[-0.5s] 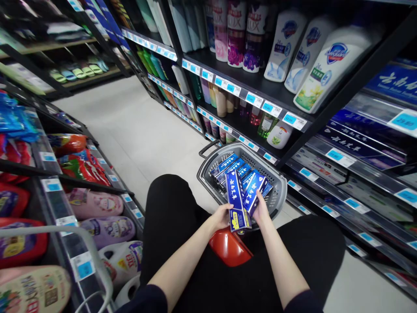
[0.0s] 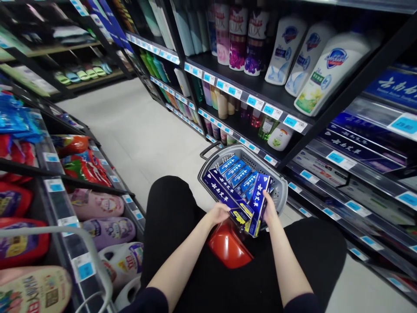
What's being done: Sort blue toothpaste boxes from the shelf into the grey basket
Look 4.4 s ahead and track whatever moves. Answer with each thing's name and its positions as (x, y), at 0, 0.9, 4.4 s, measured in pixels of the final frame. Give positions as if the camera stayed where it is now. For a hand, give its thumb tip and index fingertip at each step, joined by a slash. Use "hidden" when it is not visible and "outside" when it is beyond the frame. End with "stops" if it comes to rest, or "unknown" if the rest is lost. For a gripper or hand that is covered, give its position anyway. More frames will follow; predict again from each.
dark blue toothpaste box with yellow patch: (225, 195) (241, 194) (236, 201)
dark blue toothpaste box with yellow patch: (258, 205) (259, 195) (261, 198)
left hand: (229, 211)/(239, 198) (240, 211)/(237, 196) (239, 205)/(238, 195)
right hand: (262, 189)/(258, 189) (253, 194)/(263, 186) (245, 186)/(247, 190)

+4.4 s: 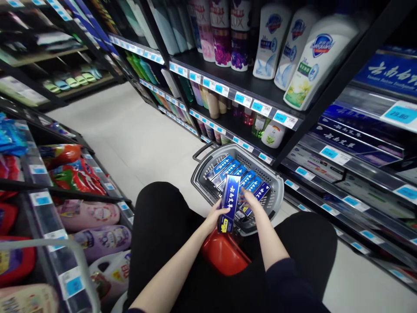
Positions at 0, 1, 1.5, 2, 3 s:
dark blue toothpaste box with yellow patch: (229, 204) (242, 199) (245, 197) (238, 200) (241, 185)
left hand: (231, 209)/(231, 198) (235, 221)/(239, 204) (237, 218)/(232, 199) (228, 208)/(240, 216) (229, 211)/(228, 207)
right hand: (239, 187)/(241, 191) (261, 184)/(245, 183) (267, 184)/(251, 182) (243, 188)/(240, 189) (239, 186)/(242, 185)

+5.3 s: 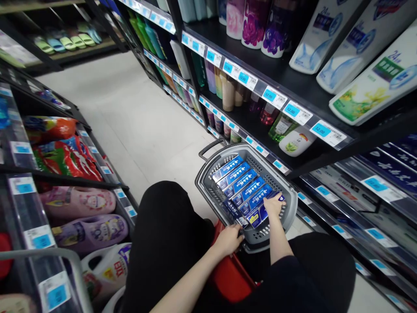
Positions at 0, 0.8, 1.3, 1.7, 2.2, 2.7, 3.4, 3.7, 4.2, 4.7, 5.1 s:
dark blue toothpaste box with yellow patch: (265, 210) (256, 205) (246, 193) (247, 192) (249, 191) (229, 168) (233, 167) stops
dark blue toothpaste box with yellow patch: (266, 212) (266, 212) (266, 212) (266, 212) (266, 212) (266, 212) (266, 212) (268, 210) (268, 212) (264, 208) (235, 175)
left hand: (243, 237)/(244, 231) (242, 239)/(242, 232) (241, 240)/(242, 233) (236, 221)/(233, 207) (242, 209)/(237, 196) (220, 181)/(215, 175) (240, 183)/(236, 174) (261, 225)/(259, 210) (263, 228)/(256, 211) (252, 214)/(248, 213) (229, 187)/(226, 178)
right hand: (262, 195)/(280, 192) (258, 190)/(275, 186) (247, 190)/(261, 187) (268, 192)/(269, 196) (283, 194)/(283, 193) (277, 195)/(278, 193) (286, 192)/(286, 191) (289, 192)/(290, 192) (287, 194)/(287, 192) stops

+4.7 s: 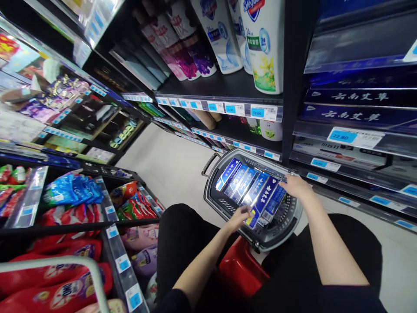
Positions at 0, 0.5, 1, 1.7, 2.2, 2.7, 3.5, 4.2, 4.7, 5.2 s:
dark blue toothpaste box with yellow patch: (261, 203) (234, 180) stops
left hand: (253, 212)/(253, 211) (232, 192)/(229, 185) (232, 189)/(226, 181) (267, 209)/(258, 188) (266, 210)/(259, 188) unknown

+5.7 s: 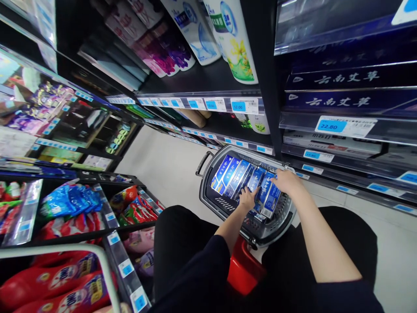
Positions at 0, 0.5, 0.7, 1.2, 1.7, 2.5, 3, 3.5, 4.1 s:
light blue toothpaste box: (253, 183) (254, 188) (253, 187) (264, 190) stops
left hand: (256, 200)/(259, 189) (250, 213)/(251, 195) (251, 208)/(250, 189) (254, 192)/(254, 181) (250, 193)/(247, 186) (256, 189)/(248, 187) (256, 185)/(248, 183) (255, 189)/(247, 181) (268, 216)/(271, 209)

